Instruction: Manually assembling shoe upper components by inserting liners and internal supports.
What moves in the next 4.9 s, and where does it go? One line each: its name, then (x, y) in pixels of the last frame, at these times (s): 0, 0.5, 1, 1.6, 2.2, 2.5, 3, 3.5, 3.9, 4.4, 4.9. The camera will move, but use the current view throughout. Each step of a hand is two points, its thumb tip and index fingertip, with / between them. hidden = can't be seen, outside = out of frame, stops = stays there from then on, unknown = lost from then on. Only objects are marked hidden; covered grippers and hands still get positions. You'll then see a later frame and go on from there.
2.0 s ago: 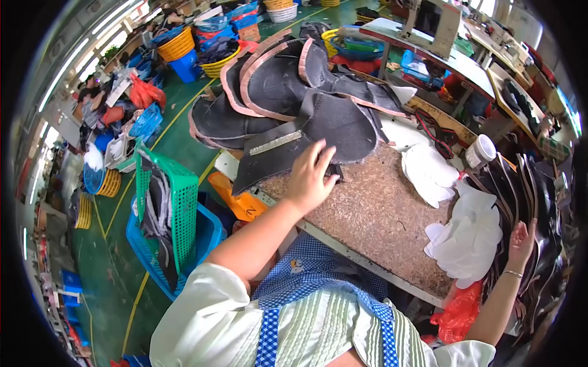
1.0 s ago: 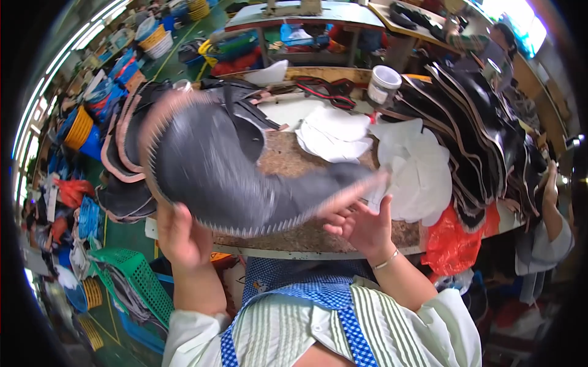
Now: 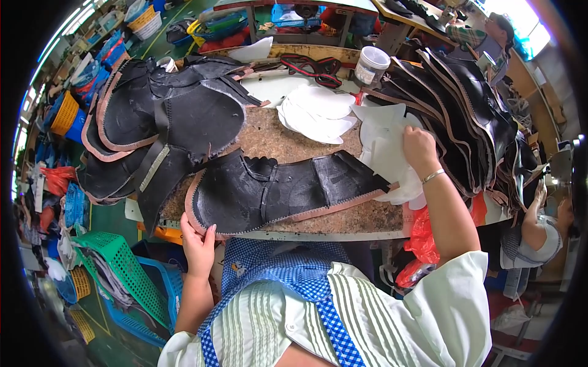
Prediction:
black leather shoe upper with pink trim: (271, 193) (263, 193) (263, 198) (263, 198) (263, 198) (263, 198) (263, 198) (263, 198) (233, 209) (236, 207) (244, 204)
white notched heel stiffener: hidden hidden hidden (405, 145) (378, 191) (312, 199) (307, 206) (320, 202) (306, 201) (305, 212) (314, 217)
left hand: (212, 227)/(189, 209) (193, 215)/(173, 201) (186, 209)/(162, 199) (372, 218)/(377, 190) (367, 204)/(370, 178) (292, 197)/(291, 189) (286, 208)/(281, 193) (309, 209)/(312, 190) (304, 205)/(303, 195) (308, 228)/(307, 221) (319, 233)/(317, 229)
right hand: (403, 136)/(409, 135) (400, 140)/(401, 140) (425, 132)/(420, 130) (404, 140)/(407, 135) (388, 181)/(378, 162) (350, 191)/(350, 193) (338, 200)/(334, 194) (333, 196)/(332, 193) (320, 221)/(322, 203) (327, 232)/(322, 219) (341, 200)/(335, 189)

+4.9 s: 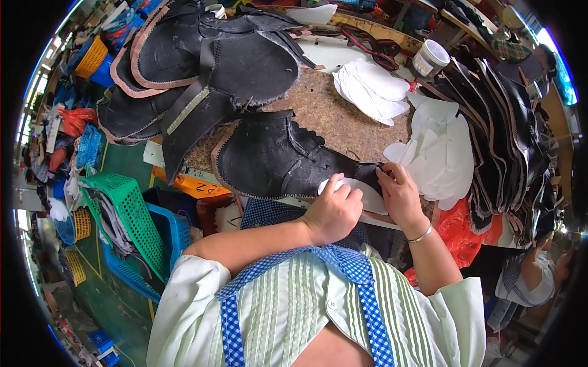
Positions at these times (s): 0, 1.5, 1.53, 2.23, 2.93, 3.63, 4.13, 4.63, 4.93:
black leather shoe upper with pink trim: (289, 163) (345, 157) (343, 156) (333, 184) (333, 184) (336, 145) (383, 149) (312, 212) (347, 195)
white notched heel stiffener: (363, 193) (404, 159) (404, 159) (404, 159) (404, 159) (404, 159) (401, 158) hidden hidden
white toe cap stiffener: hidden (363, 88) (362, 87) (333, 126) (297, 179) (299, 176) hidden hidden hidden
left hand: (354, 211)/(352, 206) (318, 213)/(319, 189) (315, 212)/(316, 189) (335, 144)/(335, 132) (289, 174)/(276, 161) (287, 164)/(269, 136) (327, 180)/(333, 159) (330, 156)/(330, 109) (366, 166)/(372, 127)
right hand: (380, 183)/(377, 170) (378, 101)/(381, 101) (378, 99)/(381, 101) (342, 160)/(342, 147) (313, 190)/(322, 171) (336, 162)/(339, 154) (356, 133)/(340, 139) (360, 152)/(347, 125) (403, 158)/(392, 131)

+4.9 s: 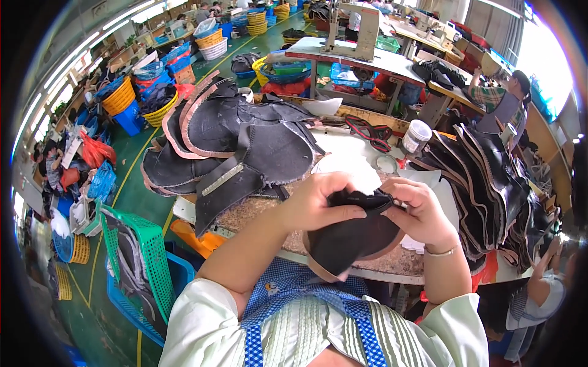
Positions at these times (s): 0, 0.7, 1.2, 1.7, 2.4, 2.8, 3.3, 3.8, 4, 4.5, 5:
black leather shoe upper with pink trim: (349, 237) (355, 265) (355, 265) (346, 268) (342, 244) (371, 243) (362, 207) (352, 208) (355, 212) (307, 263) (312, 275)
gray fur lining with black backing: (253, 165) (253, 165) (253, 165) (253, 165) (253, 165) (257, 165) (259, 166) (256, 174) (258, 170) (346, 169) (363, 203)
left hand: (360, 220)/(363, 195) (371, 243)/(370, 224) (383, 220)/(386, 217) (381, 235)/(386, 235) (319, 190)/(310, 177) (248, 158)/(234, 151) (217, 183)/(210, 180) (226, 172)/(220, 172) (228, 165)/(223, 165) (316, 189)/(317, 183) (319, 246)/(317, 237)
right hand: (386, 215)/(376, 197) (391, 223)/(396, 210) (393, 234)/(399, 227) (391, 240)/(394, 226) (395, 225)/(397, 221) (425, 214)/(426, 209) (393, 190)/(396, 172) (359, 216)/(363, 185) (360, 216)/(364, 195) (334, 253)/(335, 242) (329, 260)/(344, 247)

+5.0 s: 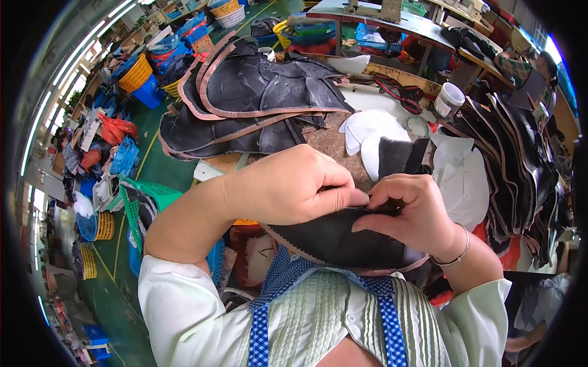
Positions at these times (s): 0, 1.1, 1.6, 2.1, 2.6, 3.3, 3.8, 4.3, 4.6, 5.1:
black leather shoe upper with pink trim: (338, 242) (342, 254) (351, 227) (344, 212) (378, 241) (365, 234) (366, 228) (365, 242) (354, 249) (351, 249)
gray fur lining with black backing: (397, 163) (391, 171) (394, 163) (403, 176) (400, 189) (383, 194) (401, 153) (393, 166) (384, 174) (390, 183)
left hand: (347, 208)/(346, 197) (344, 230)/(348, 204) (334, 198)/(334, 167) (326, 164)/(313, 149) (355, 199)/(373, 178) (338, 202)/(358, 181) (337, 166)/(360, 153) (350, 205)/(361, 186) (349, 196)/(338, 184) (368, 200)/(374, 176)
right hand: (358, 225)/(375, 211) (364, 239)/(370, 216) (382, 210)/(394, 202) (392, 224)/(400, 205) (378, 211)/(381, 185) (397, 220)/(400, 189) (417, 188)/(439, 113) (420, 180)/(429, 177) (409, 184)/(423, 181) (401, 199)/(418, 194)

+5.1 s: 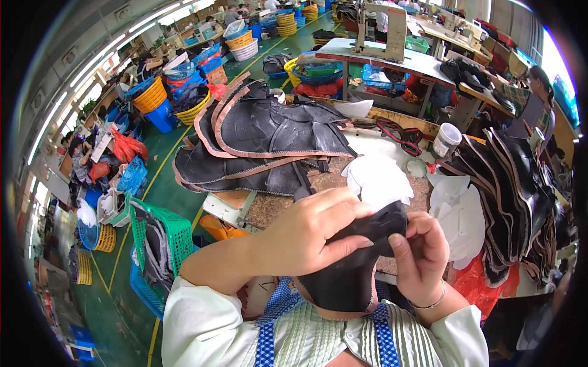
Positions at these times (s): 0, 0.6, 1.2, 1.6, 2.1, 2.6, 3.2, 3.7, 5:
black leather shoe upper with pink trim: (345, 280) (352, 296) (353, 299) (356, 291) (375, 294) (370, 273) (338, 231) (346, 270) (328, 276)
gray fur lining with black backing: (377, 225) (387, 240) (388, 240) (382, 241) (384, 224) (379, 212) (366, 200) (362, 237) (369, 254)
left hand: (360, 239)/(365, 219) (366, 252)/(375, 236) (370, 263)/(375, 243) (375, 255)/(369, 241) (371, 237)/(368, 222) (363, 248)/(362, 227) (326, 233)/(345, 213) (356, 242)/(359, 211) (353, 252)/(342, 238)
right hand: (390, 238)/(405, 234) (394, 252)/(399, 227) (399, 249)/(411, 241) (394, 223)/(421, 193) (395, 237)/(405, 233) (399, 227)/(405, 226) (399, 253)/(398, 241) (395, 275)/(396, 256) (400, 256)/(413, 244)

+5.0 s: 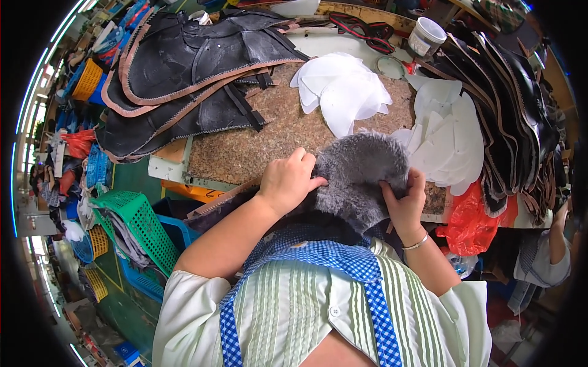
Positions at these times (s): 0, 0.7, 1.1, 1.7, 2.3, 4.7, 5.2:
black leather shoe upper with pink trim: (299, 220) (302, 218) (333, 233) (325, 226) (333, 224) hidden hidden
gray fur lining with black backing: (345, 183) (330, 189) (298, 190) (321, 182) (355, 137) hidden hidden
gray fur lining with black backing: hidden hidden hidden hidden hidden (134, 259) (98, 279)
left hand: (323, 184)/(305, 169) (330, 174)/(315, 155) (324, 199)/(334, 179) (298, 204)/(312, 181) (330, 194)/(324, 174) (152, 241)/(129, 241) (97, 282)/(102, 285)
right hand: (384, 182)/(399, 165) (388, 197)/(393, 177) (351, 187)/(349, 145) (376, 217)/(360, 197) (381, 176)/(363, 162) unknown

